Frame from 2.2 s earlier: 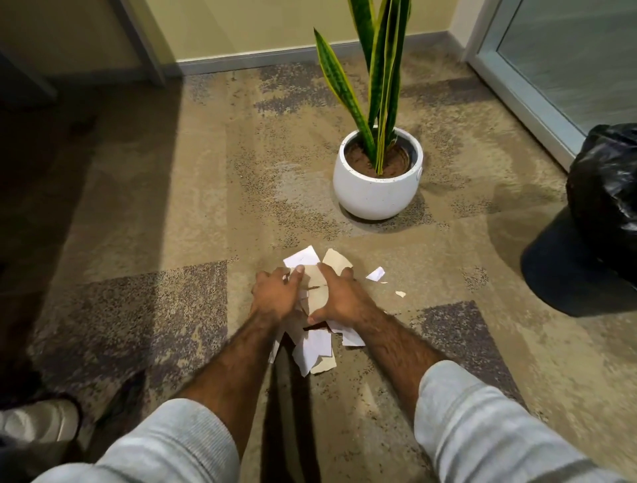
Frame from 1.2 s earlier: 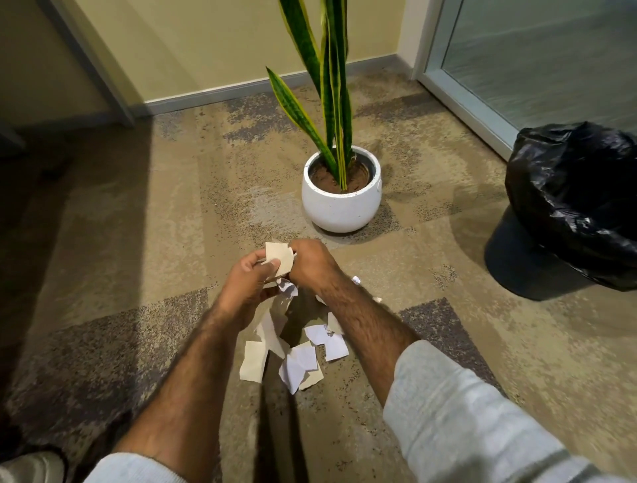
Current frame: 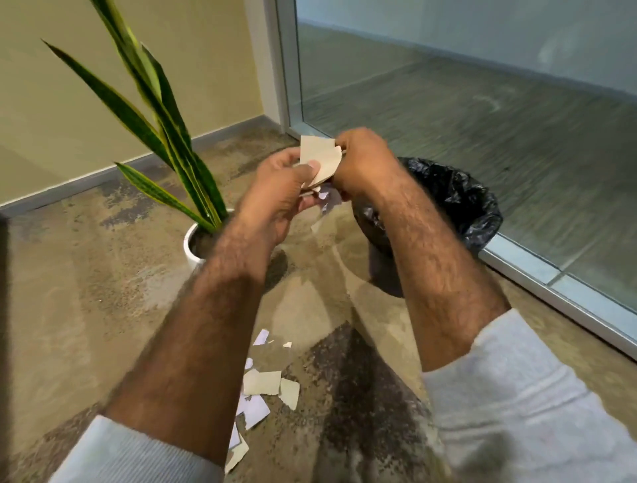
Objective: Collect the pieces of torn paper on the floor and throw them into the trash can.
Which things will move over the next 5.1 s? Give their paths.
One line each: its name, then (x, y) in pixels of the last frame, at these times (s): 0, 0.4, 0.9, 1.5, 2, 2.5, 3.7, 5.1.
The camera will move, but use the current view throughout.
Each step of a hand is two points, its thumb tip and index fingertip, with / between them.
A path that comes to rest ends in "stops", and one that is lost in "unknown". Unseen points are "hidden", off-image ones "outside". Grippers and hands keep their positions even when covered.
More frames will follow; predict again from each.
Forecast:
large bunch of torn paper: (320, 166) (421, 164) (438, 182) (423, 232) stops
bunch of white and beige paper scraps: (259, 393) (259, 393) (259, 393) (259, 393) (259, 393) (227, 390) (236, 390) (238, 367)
left hand: (312, 171)/(317, 158) (414, 172)/(416, 163) (440, 161)/(436, 175) (323, 180)/(341, 187) (202, 424)/(174, 429) (209, 384)/(196, 377) (234, 361)/(236, 339) (243, 375)/(245, 369)
right hand: (333, 178)/(325, 168) (426, 174)/(424, 173) (450, 191)/(441, 187) (358, 200)/(353, 186) (276, 339)/(276, 330) (273, 357)/(279, 354) (265, 369)/(238, 348) (242, 371)/(242, 362)

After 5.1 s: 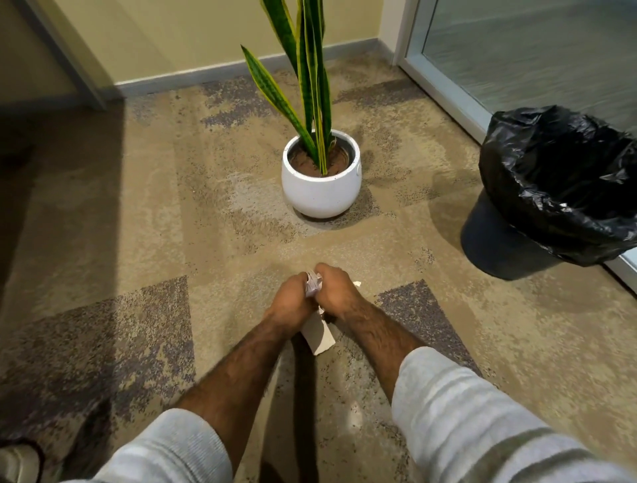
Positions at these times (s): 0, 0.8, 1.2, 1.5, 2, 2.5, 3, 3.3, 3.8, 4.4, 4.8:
bunch of white and beige paper scraps: (314, 286) (473, 145) (607, 128) (597, 160) (553, 196) stops
small bunch of paper scraps: hidden hidden hidden hidden (320, 291) (320, 291) (315, 292) (314, 291) (312, 288) (352, 216) (529, 140)
left hand: (314, 295)/(318, 291) (496, 149)/(487, 153) outside/(603, 145) (598, 167)/(582, 144) (590, 107)/(588, 80) (319, 267)/(318, 255) (310, 298)/(307, 279) (320, 304)/(312, 276) (306, 290)/(303, 282) (353, 212)/(358, 216) (527, 156)/(539, 151)
right hand: (314, 292)/(315, 284) (491, 165)/(492, 146) (598, 152)/(597, 152) (588, 184)/(609, 188) (566, 143)/(570, 130) (385, 246)/(375, 242) (358, 281)/(357, 281) (351, 276)/(348, 280) (334, 276)/(330, 279) (370, 217)/(369, 212) (546, 165)/(551, 147)

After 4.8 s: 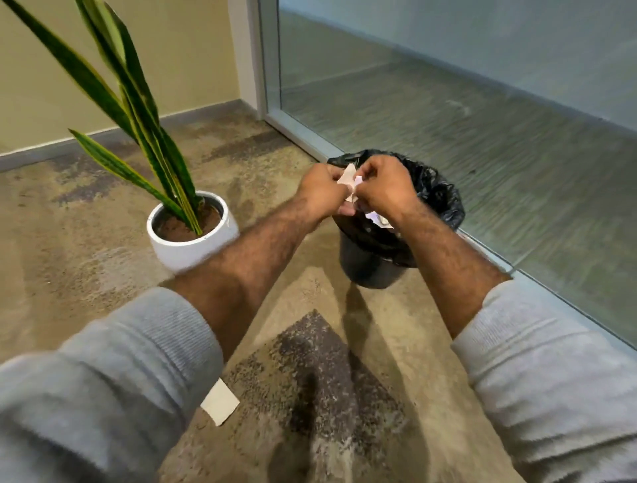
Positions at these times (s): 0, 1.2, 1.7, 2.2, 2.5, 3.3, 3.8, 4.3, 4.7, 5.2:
small bunch of paper scraps: (348, 180) (385, 214) (385, 214) (385, 214) (385, 214) hidden hidden hidden hidden hidden
beige and white paper pieces: (220, 401) (214, 392) (221, 389) (272, 247) (384, 172) (387, 211) stops
left hand: (347, 194)/(354, 188) (201, 399)/(194, 371) (200, 387)/(201, 384) (264, 237)/(264, 232) (373, 174)/(376, 170) (222, 334)/(224, 330) (238, 332)/(238, 329) (236, 331)/(234, 330) (232, 329)/(229, 334) (231, 328)/(229, 332)
right hand: (362, 199)/(361, 185) (215, 420)/(209, 373) (204, 384)/(205, 373) (266, 242)/(280, 240) (375, 178)/(390, 179) (272, 300)/(271, 302) (292, 318)/(287, 318) (300, 311)/(293, 309) (314, 298)/(306, 296) (310, 300)/(305, 298)

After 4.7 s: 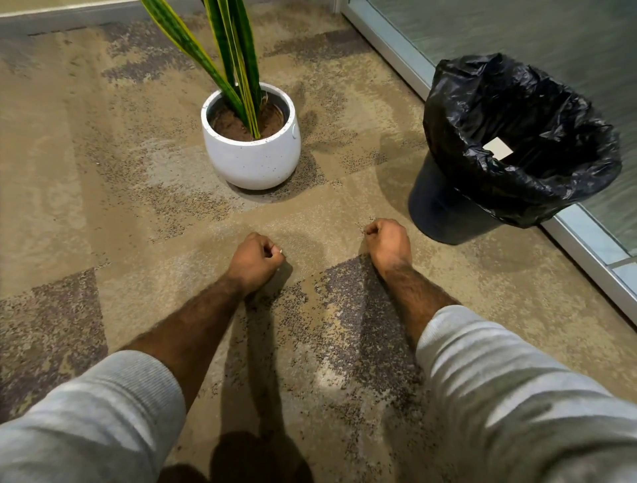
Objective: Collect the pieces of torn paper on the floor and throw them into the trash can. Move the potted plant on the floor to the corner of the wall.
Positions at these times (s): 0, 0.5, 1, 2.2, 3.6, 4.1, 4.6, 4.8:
tiny white paper sliver: (281, 251) (281, 251) (282, 253) (547, 69) hidden hidden hidden hidden
left hand: (280, 252)/(276, 257) (279, 252)/(276, 255) (279, 251)/(276, 257) (535, 60)/(510, 77) (289, 143)/(273, 119) (199, 147)/(176, 134) outside outside
right hand: (373, 239)/(365, 235) (368, 240)/(363, 237) (354, 243)/(356, 238) (600, 74)/(599, 73) (347, 126)/(356, 62) (311, 180)/(319, 131) outside outside

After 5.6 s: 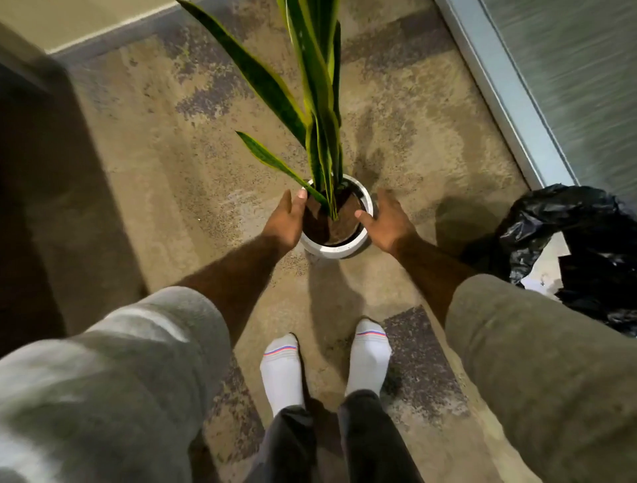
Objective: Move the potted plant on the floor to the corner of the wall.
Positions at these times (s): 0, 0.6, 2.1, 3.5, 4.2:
snake plant in white pot: (332, 216) (332, 216) (383, 25) outside outside
left hand: (305, 193)/(289, 191) (300, 215)/(301, 196) outside outside outside
right hand: (359, 212)/(379, 195) (357, 214)/(360, 206) (417, 2)/outside outside outside

